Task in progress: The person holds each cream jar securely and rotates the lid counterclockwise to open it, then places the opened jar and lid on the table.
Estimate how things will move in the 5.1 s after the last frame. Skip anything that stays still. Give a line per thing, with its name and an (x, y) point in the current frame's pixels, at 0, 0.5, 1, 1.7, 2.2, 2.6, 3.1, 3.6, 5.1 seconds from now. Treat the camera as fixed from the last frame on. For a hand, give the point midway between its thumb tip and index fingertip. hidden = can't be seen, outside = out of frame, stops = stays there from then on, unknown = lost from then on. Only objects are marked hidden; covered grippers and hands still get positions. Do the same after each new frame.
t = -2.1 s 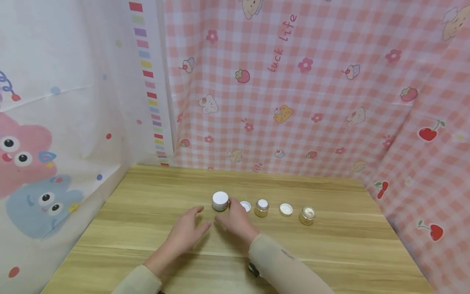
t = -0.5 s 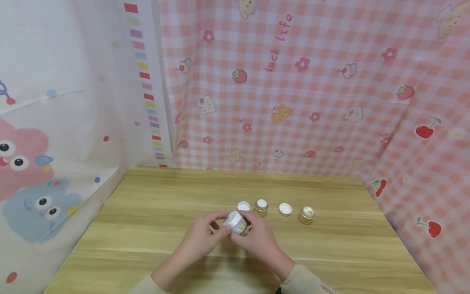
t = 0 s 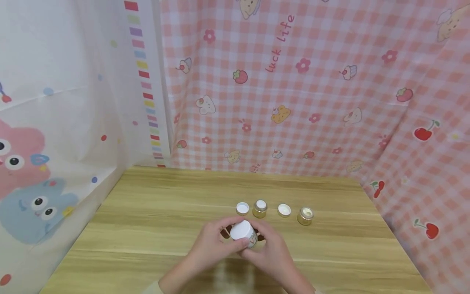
white screw lid: (241, 231) (242, 237) (243, 237) (242, 238) (247, 235) (246, 238) (245, 238) (245, 239) (243, 241)
left hand: (247, 227) (246, 232) (246, 230) (244, 231) (245, 229) (243, 233) stops
right hand: (238, 231) (238, 235) (241, 235) (240, 235) (244, 236) (244, 237) stops

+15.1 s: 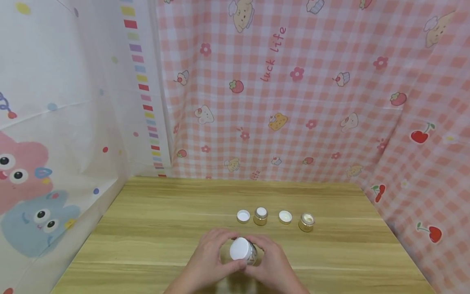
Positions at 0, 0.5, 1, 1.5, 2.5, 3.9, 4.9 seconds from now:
clear glass cream jar: (250, 254) (249, 256) (249, 258) (248, 258) (247, 257) (249, 249) (223, 224)
white screw lid: (240, 249) (238, 254) (238, 255) (238, 255) (233, 249) (207, 238) (202, 216)
left hand: (242, 244) (241, 250) (240, 249) (239, 249) (238, 245) (211, 235) (205, 211)
right hand: (239, 247) (237, 250) (237, 253) (235, 253) (237, 252) (245, 246) (222, 224)

